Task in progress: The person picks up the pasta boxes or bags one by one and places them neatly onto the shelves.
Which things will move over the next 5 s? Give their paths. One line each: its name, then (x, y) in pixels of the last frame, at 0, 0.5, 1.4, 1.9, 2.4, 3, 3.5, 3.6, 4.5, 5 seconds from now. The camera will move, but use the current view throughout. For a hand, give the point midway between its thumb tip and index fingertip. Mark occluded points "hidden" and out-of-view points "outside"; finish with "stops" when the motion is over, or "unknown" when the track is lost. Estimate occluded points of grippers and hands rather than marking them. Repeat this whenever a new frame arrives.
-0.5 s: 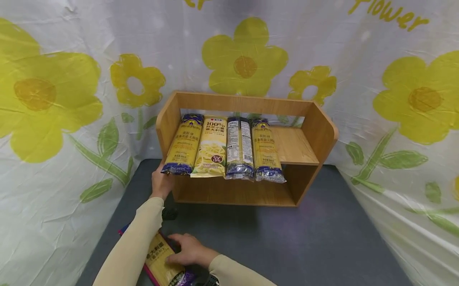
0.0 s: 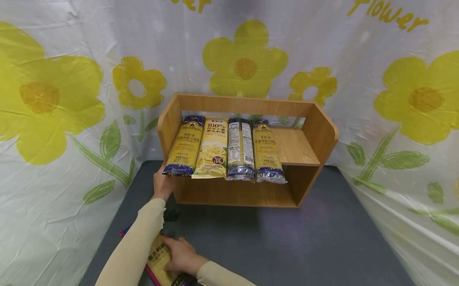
purple and pink spaghetti bag: (159, 258) (187, 257) (240, 254) (286, 255) (327, 245) (327, 201) (301, 162) (300, 159) (295, 152) (293, 152)

